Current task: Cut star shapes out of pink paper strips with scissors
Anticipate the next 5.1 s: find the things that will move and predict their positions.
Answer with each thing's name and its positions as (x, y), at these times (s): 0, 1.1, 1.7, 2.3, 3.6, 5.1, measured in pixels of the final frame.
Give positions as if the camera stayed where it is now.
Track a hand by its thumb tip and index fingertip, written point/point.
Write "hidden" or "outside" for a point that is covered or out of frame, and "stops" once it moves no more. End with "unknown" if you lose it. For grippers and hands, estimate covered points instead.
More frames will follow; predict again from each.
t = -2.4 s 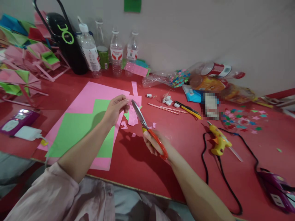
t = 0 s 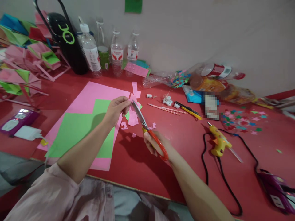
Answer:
pink paper strip with star cutouts: (134, 99) (135, 100) (135, 100) (135, 101) (135, 101) (137, 104)

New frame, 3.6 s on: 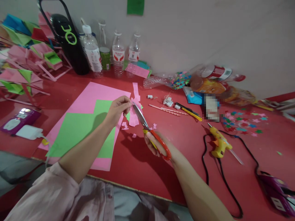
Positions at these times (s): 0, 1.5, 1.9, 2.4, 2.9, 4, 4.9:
red and yellow handled scissors: (147, 128) (146, 129) (145, 128) (146, 128) (145, 128) (149, 126) (180, 117)
pink paper strip with star cutouts: (136, 102) (138, 105) (139, 105) (139, 105) (138, 105) (139, 106) (164, 115)
left hand: (132, 103)/(130, 105) (132, 105)/(128, 107) (132, 105)/(129, 107) (133, 106)/(129, 107) (133, 106)/(129, 107) (134, 108)/(130, 109) (144, 126)/(143, 128)
right hand: (144, 130)/(147, 142) (143, 131)/(147, 144) (143, 131)/(147, 143) (141, 132)/(145, 143) (141, 132)/(147, 144) (143, 130)/(148, 140) (166, 119)/(169, 124)

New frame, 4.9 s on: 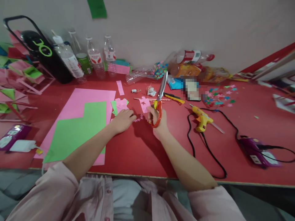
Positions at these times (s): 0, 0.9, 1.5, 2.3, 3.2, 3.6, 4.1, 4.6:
red and yellow handled scissors: (159, 102) (146, 107) (140, 112) (135, 117) (133, 117) stops
pink paper strip with star cutouts: (145, 104) (133, 110) (119, 99) (115, 93) stops
left hand: (133, 119)/(132, 120) (136, 116)/(132, 117) (120, 101)/(116, 103) (117, 100)/(114, 102) (116, 100)/(115, 104) (117, 100)/(115, 103) (117, 99)/(116, 102) (116, 99)/(114, 103)
right hand: (148, 106)/(151, 111) (136, 113)/(140, 116) (132, 117)/(140, 122) (127, 123)/(139, 128) (126, 123)/(138, 128) (127, 121)/(137, 129) stops

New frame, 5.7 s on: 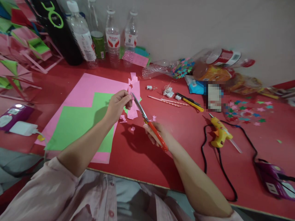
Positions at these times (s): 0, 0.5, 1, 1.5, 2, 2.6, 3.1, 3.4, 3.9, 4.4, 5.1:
left hand: (131, 96)/(129, 100) (132, 95)/(129, 100) (132, 97)/(129, 101) (132, 97)/(130, 101) (134, 97)/(131, 102) (129, 93)/(125, 95) (131, 96)/(128, 97) (133, 95)/(131, 99) (132, 96)/(131, 100) (132, 95)/(131, 100) (131, 93)/(128, 98)

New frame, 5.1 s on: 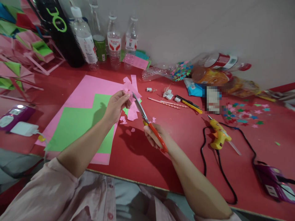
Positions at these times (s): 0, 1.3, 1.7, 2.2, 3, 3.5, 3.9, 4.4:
pink paper strip with star cutouts: (130, 88) (138, 91) (140, 93) (140, 91) (140, 93) (143, 95) stops

